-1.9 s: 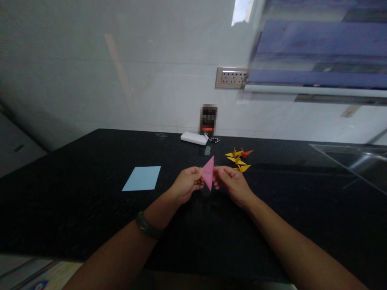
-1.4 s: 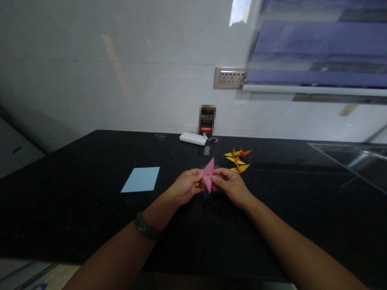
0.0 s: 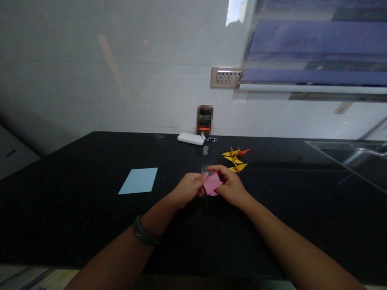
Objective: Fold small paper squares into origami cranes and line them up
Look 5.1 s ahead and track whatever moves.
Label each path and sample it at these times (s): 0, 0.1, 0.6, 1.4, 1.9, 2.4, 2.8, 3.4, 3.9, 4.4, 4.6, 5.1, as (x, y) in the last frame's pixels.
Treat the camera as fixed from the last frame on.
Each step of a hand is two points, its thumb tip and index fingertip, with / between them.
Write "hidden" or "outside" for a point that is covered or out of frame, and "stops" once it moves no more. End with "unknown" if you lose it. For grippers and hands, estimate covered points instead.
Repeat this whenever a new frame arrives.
pink origami paper: (212, 184) (212, 181) (209, 174) (212, 176) (211, 176) (211, 179) (211, 179) (208, 171) (208, 173) (214, 185) (207, 172) (205, 172)
left hand: (210, 173)/(208, 188) (207, 170)/(205, 185) (205, 172)/(204, 179) (214, 182)/(210, 189) (214, 183)/(206, 189) (211, 177)/(204, 185) (208, 174)/(206, 182) (207, 172)/(205, 178) (211, 178)/(209, 178) (215, 190)/(211, 191) (210, 178)/(209, 179) (206, 170)/(205, 172)
right hand: (212, 184)/(207, 171) (216, 173)/(211, 165) (209, 174)/(212, 176) (210, 174)/(208, 178) (209, 177)/(206, 179) (208, 178)/(204, 179) (208, 178)/(207, 182) (208, 175)/(209, 185) (213, 171)/(216, 178) (217, 167)/(220, 180) (213, 169)/(214, 172) (211, 174)/(216, 171)

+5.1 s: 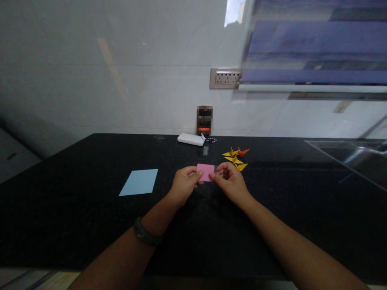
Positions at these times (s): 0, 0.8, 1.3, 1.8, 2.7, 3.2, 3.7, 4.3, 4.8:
pink origami paper: (206, 172) (207, 175) (209, 176) (208, 178) (207, 180) (206, 178) (207, 179) (207, 181) (207, 182)
left hand: (206, 170)/(205, 172) (207, 174)/(205, 173) (208, 174)/(206, 175) (205, 171)/(210, 172) (205, 170)/(210, 174) (206, 171)/(205, 174) (210, 174)/(206, 176) (202, 165)/(206, 177) (211, 177)/(207, 180)
right hand: (211, 175)/(217, 171) (214, 172)/(216, 169) (215, 173)/(211, 171) (214, 178)/(205, 172) (213, 185)/(203, 181) (208, 177)/(215, 180) (209, 180)/(216, 184) (209, 182)/(215, 186) (207, 182)/(211, 187)

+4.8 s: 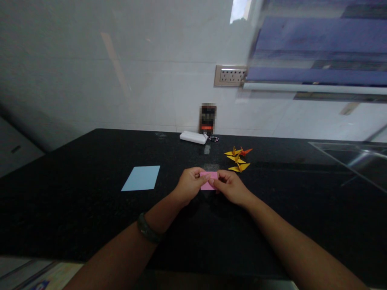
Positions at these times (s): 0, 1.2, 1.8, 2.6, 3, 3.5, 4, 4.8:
pink origami paper: (209, 180) (206, 172) (209, 173) (209, 173) (209, 173) (211, 176) (214, 173) (216, 173)
left hand: (213, 176)/(209, 178) (206, 170)/(210, 173) (214, 174)/(216, 176) (216, 181)/(216, 182) (214, 179)/(214, 182) (216, 181)/(217, 183) (213, 179)/(212, 186) (214, 178)/(212, 187)
right hand: (209, 180)/(213, 185) (213, 181)/(208, 176) (217, 173)/(215, 176) (216, 173)/(217, 178) (216, 172)/(217, 179) (212, 176)/(213, 172) (214, 172)/(220, 179) (212, 172)/(214, 180)

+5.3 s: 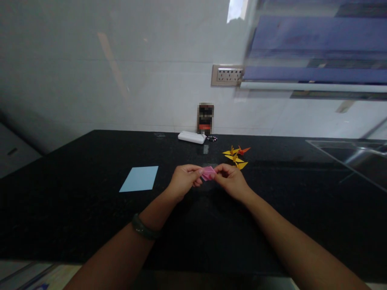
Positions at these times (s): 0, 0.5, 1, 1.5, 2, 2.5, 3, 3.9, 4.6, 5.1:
right hand: (211, 175)/(213, 176) (212, 179)/(210, 173) (213, 176)/(213, 179) (215, 175)/(214, 176) (214, 176)/(213, 178) (212, 173)/(211, 176) (213, 172)/(215, 168) (216, 174)/(208, 169) (214, 180)/(206, 176) (210, 177)/(209, 168)

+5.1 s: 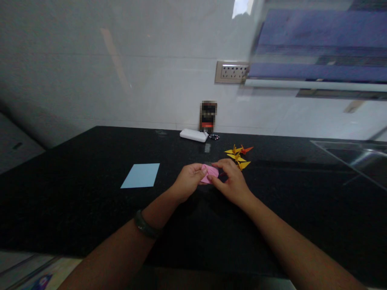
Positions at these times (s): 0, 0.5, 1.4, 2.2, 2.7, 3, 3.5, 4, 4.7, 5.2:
left hand: (211, 169)/(214, 171) (213, 172)/(211, 166) (210, 172)/(211, 169) (209, 169)/(210, 164) (209, 171)/(208, 170) (208, 171)/(207, 169) (209, 171)/(207, 169) (207, 168)/(206, 166) (210, 172)/(208, 173) (208, 170)/(206, 173)
right hand: (212, 176)/(211, 166) (212, 174)/(206, 173) (208, 178)/(210, 184) (212, 175)/(211, 180) (213, 177)/(212, 182) (213, 177)/(213, 181) (213, 177)/(213, 182) (213, 175)/(212, 180) (211, 178)/(212, 185) (210, 175)/(212, 184)

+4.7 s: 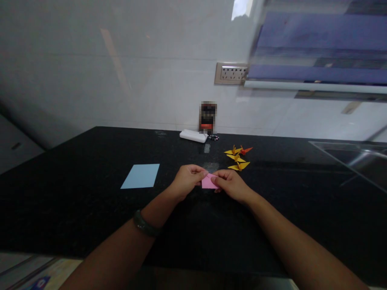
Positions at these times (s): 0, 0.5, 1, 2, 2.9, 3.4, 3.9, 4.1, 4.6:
pink origami paper: (209, 181) (208, 180) (208, 178) (211, 178) (211, 170) stops
left hand: (209, 173)/(207, 174) (207, 170)/(205, 174) (206, 166)/(207, 171) (210, 169)/(208, 170) (207, 167)/(208, 168) (213, 174)/(210, 164) stops
right hand: (211, 179)/(212, 185) (210, 175)/(212, 184) (210, 175)/(208, 180) (212, 174)/(213, 172) (213, 174)/(213, 178) (214, 172)/(214, 176) (214, 171)/(215, 175) (214, 171)/(215, 176) (213, 171)/(216, 168)

